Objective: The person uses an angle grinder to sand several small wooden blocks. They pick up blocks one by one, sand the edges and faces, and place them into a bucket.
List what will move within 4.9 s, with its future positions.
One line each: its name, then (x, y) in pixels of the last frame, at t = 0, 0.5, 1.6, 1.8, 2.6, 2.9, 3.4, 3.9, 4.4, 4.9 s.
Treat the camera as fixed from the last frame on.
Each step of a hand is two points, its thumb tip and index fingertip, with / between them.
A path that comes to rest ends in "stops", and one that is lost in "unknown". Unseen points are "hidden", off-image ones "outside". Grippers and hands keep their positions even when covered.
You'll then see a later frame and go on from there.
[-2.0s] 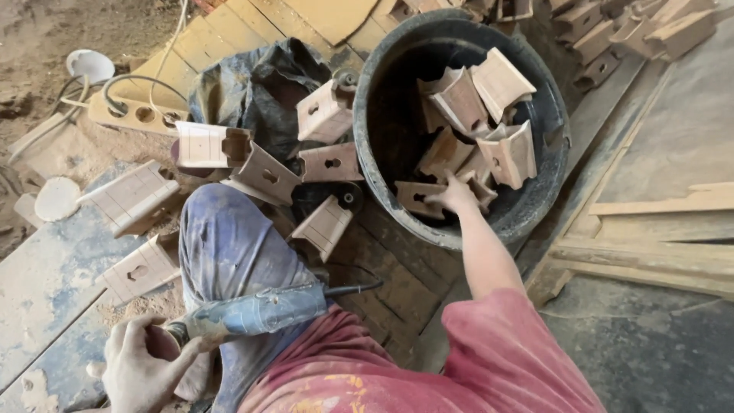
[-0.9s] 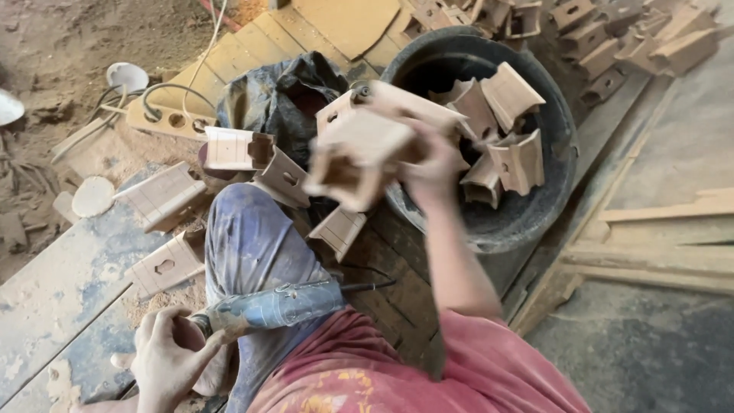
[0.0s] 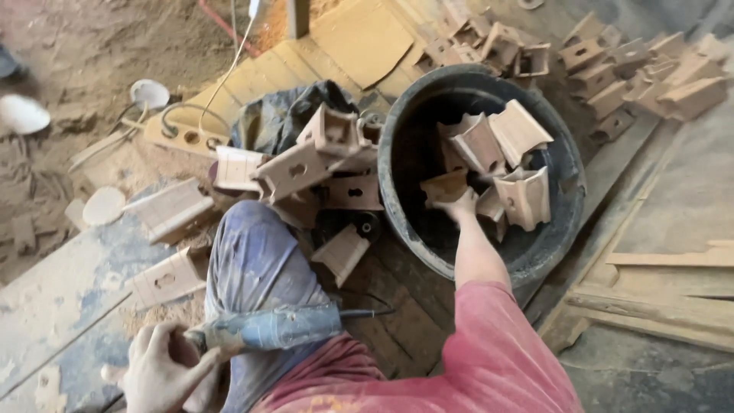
blue angle grinder with yellow sanding pad: (266, 329) (268, 345) (261, 314) (279, 286) (50, 296) outside outside outside (114, 366) (74, 383)
hollow wooden block with keyhole: (166, 280) (166, 280) (166, 280) (152, 288) (15, 349) (35, 390) (69, 397) stops
hollow wooden block with keyhole: (445, 188) (446, 138) hidden hidden hidden hidden hidden hidden hidden hidden
left hand: (217, 354)/(183, 333) (234, 379)/(181, 365) (120, 253)/(91, 226) (198, 270)/(190, 246) (44, 348)/(25, 358) (29, 410)/(48, 401) (121, 406)/outside outside outside/(118, 404) outside
right hand: (434, 198)/(460, 187) (449, 169)/(458, 174) (280, 302)/(232, 279) (289, 275)/(235, 257) outside outside outside outside/(15, 391) (62, 374)/(78, 343) (26, 397)/(19, 372)

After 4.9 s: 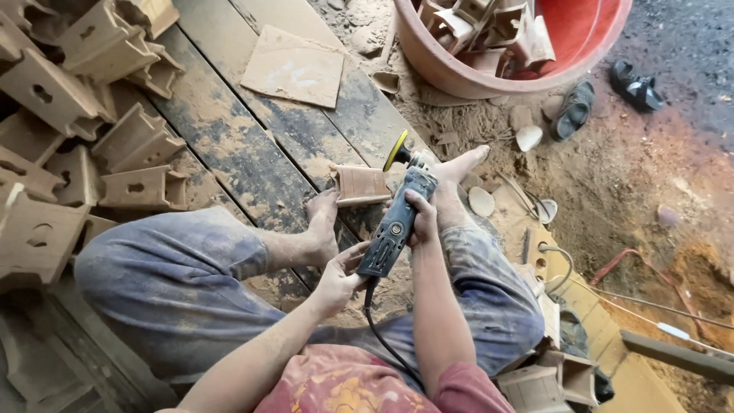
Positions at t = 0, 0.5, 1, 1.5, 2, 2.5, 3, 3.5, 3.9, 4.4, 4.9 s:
blue angle grinder with yellow sanding pad: (400, 216) (399, 222) (393, 207) (373, 199) (369, 200) (379, 201) (372, 194) (381, 198) (382, 209) (388, 210) (379, 210)
left hand: (372, 271)/(369, 243) (372, 272)/(358, 252) (370, 242)/(358, 236) (384, 187)/(381, 192) (356, 188)/(351, 191) (400, 173)/(381, 188) (390, 165)/(374, 183) (400, 172)/(388, 187) (401, 181)/(393, 192) (404, 189)/(396, 198) (397, 191)/(392, 199)
right hand: (402, 193)/(413, 183) (394, 197)/(425, 190) (379, 196)/(415, 175) (371, 192)/(388, 168) (358, 188)/(377, 170) (372, 196)/(398, 177) (368, 193)/(389, 173) (375, 195)/(397, 179) (372, 206)/(395, 189) (377, 208)/(398, 192) (372, 209)/(390, 193)

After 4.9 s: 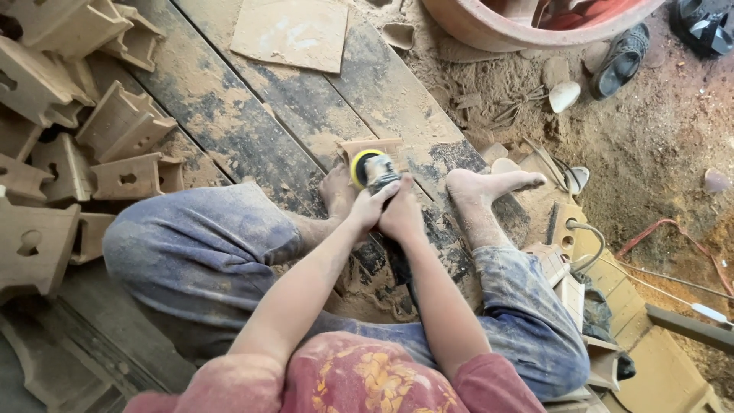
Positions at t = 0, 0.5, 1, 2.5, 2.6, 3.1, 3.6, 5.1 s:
blue angle grinder with yellow sanding pad: (389, 204) (377, 205) (386, 202) (380, 170) (411, 173) (552, 112) (462, 208) (394, 209)
hollow wooden block with keyhole: (362, 151) (362, 151) (362, 151) (362, 151) (362, 151) (383, 163) (387, 182) (377, 176)
left hand: (408, 185)/(403, 190) (400, 186)/(397, 188) (406, 184)/(403, 187) (414, 145)/(397, 160) (422, 147)/(412, 161) (375, 191)/(377, 150) (383, 176)/(385, 160) (419, 181)/(402, 188)
right hand: (381, 203)/(401, 184) (380, 204)/(395, 183) (388, 201)/(403, 178) (384, 167)/(402, 146) (404, 163)/(425, 149) (525, 99)/(596, 63) (442, 190)/(495, 171) (390, 205)/(412, 188)

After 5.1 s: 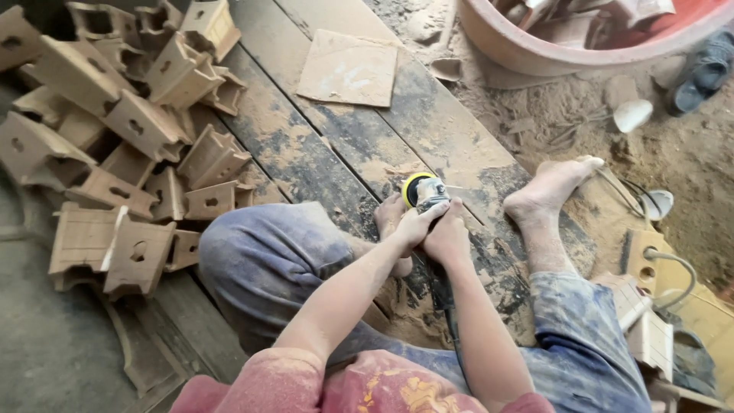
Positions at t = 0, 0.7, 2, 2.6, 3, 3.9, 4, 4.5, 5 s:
blue angle grinder with yellow sanding pad: (435, 227) (450, 232) (464, 246) (467, 235) (466, 224) (440, 239) (460, 240) (439, 223) (493, 263)
hollow wooden block with keyhole: (407, 189) (407, 189) (407, 189) (407, 189) (407, 189) (407, 189) (407, 189) (407, 189) (438, 196)
left hand: (458, 199)/(444, 207) (470, 214)/(466, 216) (481, 232)/(478, 228) (488, 219)/(482, 218) (488, 203)/(478, 210) (456, 227)/(453, 224) (480, 231)/(475, 229) (461, 206)/(449, 211) (417, 218)/(434, 182)
right hand: (430, 223)/(453, 206) (441, 230)/(468, 212) (455, 246)/(482, 228) (461, 234)/(490, 210) (463, 221)/(483, 204) (436, 246)/(458, 222) (453, 245)/(477, 226) (438, 223)/(460, 202) (482, 249)/(524, 240)

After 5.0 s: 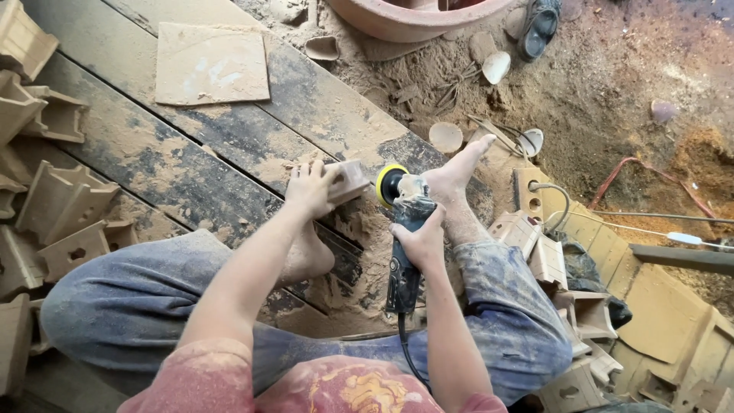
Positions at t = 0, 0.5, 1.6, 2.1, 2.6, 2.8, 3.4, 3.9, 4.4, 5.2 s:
blue angle grinder with yellow sanding pad: (408, 235) (396, 224) (352, 202) (353, 204) (359, 217) (375, 222) (389, 216) (380, 210) (376, 202) (336, 209)
hollow wooden block with keyhole: (343, 182) (340, 191) (327, 171) stops
left hand: (331, 209)/(338, 169) (335, 194)/(334, 176) (377, 178)/(366, 192) (376, 179)/(372, 190) (373, 202)/(373, 200) (386, 205)/(385, 204) (400, 197)/(398, 199) (392, 187)/(388, 190) (391, 177)/(387, 183) (358, 181)/(357, 188)
right hand: (394, 226)/(431, 205) (379, 219)/(416, 194) (352, 205)/(368, 182) (362, 207)/(375, 185) (363, 223)/(374, 198) (374, 223)/(386, 199) (385, 217)/(400, 190) (375, 211)/(392, 183) (372, 198)/(387, 178) (343, 216)/(354, 187)

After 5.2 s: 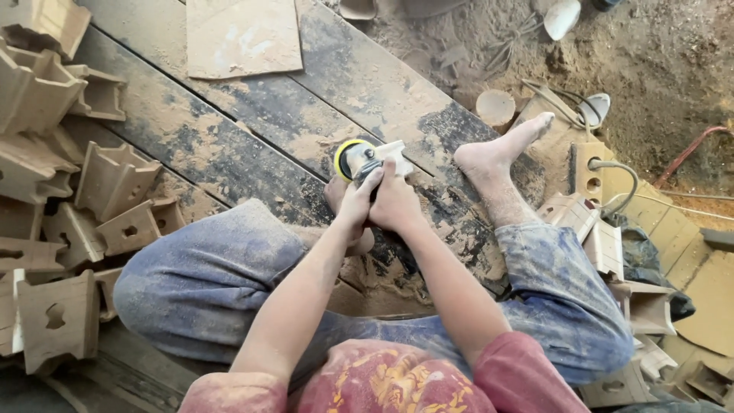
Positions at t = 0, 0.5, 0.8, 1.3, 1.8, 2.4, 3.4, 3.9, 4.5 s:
blue angle grinder with yellow sanding pad: (370, 190) (394, 209) (424, 206) (403, 191) (442, 207) (400, 190) (405, 179) (405, 175) (391, 181)
hollow wooden block with keyhole: (385, 159) (385, 159) (385, 159) (385, 159) (376, 162) (353, 165) stops
left hand: (394, 163)/(393, 168) (411, 193)/(410, 188) (438, 189)/(434, 184) (395, 176)/(385, 183) (372, 178)/(374, 142) (353, 175)/(344, 182) (419, 147)/(414, 160) (419, 147)/(412, 158) (412, 153)/(407, 164)
right hand: (377, 197)/(389, 165) (396, 214)/(409, 189) (420, 209)/(435, 183) (390, 188)/(414, 162) (426, 197)/(467, 173) (382, 193)/(412, 156) (399, 171)/(414, 150) (399, 170)/(417, 147) (391, 178)/(404, 154)

